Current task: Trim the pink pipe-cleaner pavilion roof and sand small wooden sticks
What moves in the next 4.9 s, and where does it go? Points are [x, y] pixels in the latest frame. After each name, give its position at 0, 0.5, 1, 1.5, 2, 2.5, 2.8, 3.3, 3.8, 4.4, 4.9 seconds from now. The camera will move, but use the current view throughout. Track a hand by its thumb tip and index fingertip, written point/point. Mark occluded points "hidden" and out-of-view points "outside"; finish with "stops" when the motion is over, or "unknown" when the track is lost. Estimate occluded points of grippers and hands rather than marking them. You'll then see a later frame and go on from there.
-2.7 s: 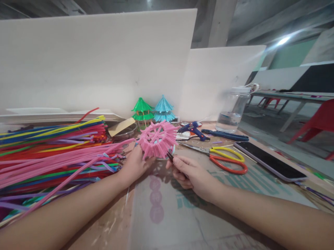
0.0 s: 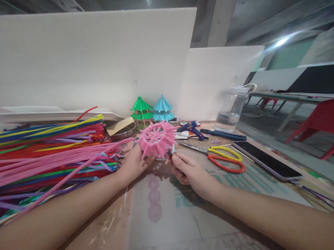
right hand: [168, 156]/[167, 164] [174, 151]/[171, 167] [170, 154]/[167, 166] [168, 156]/[168, 166] [168, 156]/[168, 165] [169, 154]/[167, 165] [168, 156]/[167, 167] [167, 158]/[168, 168] [166, 157]/[169, 168] [168, 157]/[169, 168] [169, 156]/[167, 168]

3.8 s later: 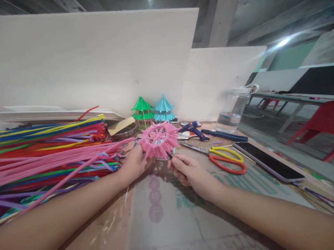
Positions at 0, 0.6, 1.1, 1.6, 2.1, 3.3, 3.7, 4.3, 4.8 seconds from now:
left hand: [157, 153]/[158, 148] [156, 153]/[158, 148] [156, 153]/[157, 148] [156, 153]/[157, 148] [156, 153]/[157, 147] [156, 152]/[155, 145] [156, 151]/[154, 144] [155, 152]/[154, 143] [151, 149]/[149, 145]

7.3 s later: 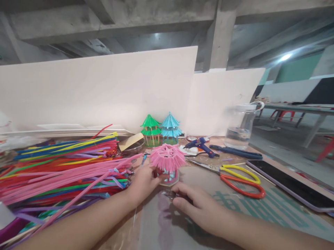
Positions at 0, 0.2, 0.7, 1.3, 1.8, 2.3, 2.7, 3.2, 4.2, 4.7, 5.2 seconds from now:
pink pipe-cleaner pavilion: [167, 162] [167, 162] [167, 161] [165, 160] [164, 159] [165, 160] [165, 160] [161, 157] stops
small dark thread snips: [174, 195] [174, 196] [172, 196] [171, 197] [169, 199] [166, 207] [170, 205] [176, 186] [181, 169] stops
right hand: [171, 200]/[174, 204] [172, 201]/[174, 206] [171, 201]/[173, 205] [171, 203]/[171, 206] [170, 208]/[167, 205] [168, 218]/[165, 209] [170, 215]/[163, 205] [175, 189]/[170, 192] [180, 168]/[179, 179] [181, 166]/[179, 179] [182, 166]/[181, 179]

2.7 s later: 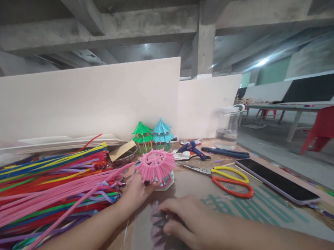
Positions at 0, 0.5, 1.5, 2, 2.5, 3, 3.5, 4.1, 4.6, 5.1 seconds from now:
small dark thread snips: [163, 217] [168, 195] [173, 177] [172, 177] [172, 176] [173, 175] [172, 175] [174, 178] [175, 176] [177, 177]
left hand: [160, 179]/[160, 174] [157, 177]/[155, 182] [160, 176]/[157, 174] [159, 176]/[157, 173] [158, 174]/[157, 175] [161, 176]/[158, 177] [160, 177]/[156, 178] [159, 177]/[155, 177] [157, 178]/[155, 173] [157, 179]/[155, 173]
right hand: [162, 229]/[156, 218] [166, 199]/[162, 203] [170, 176]/[172, 188] [171, 174]/[171, 187] [172, 175]/[173, 187] [173, 174]/[174, 187] [172, 174]/[175, 188] [174, 176]/[172, 189] [176, 175]/[174, 187] [175, 175]/[177, 187]

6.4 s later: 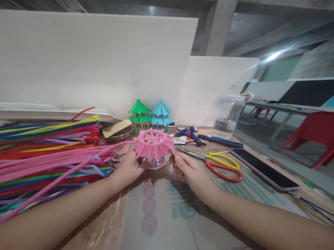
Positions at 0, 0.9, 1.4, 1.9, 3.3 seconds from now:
right hand: [173, 154]/[173, 166] [173, 154]/[175, 166] [173, 153]/[172, 166] [171, 156]/[169, 166] [169, 157]/[166, 167]

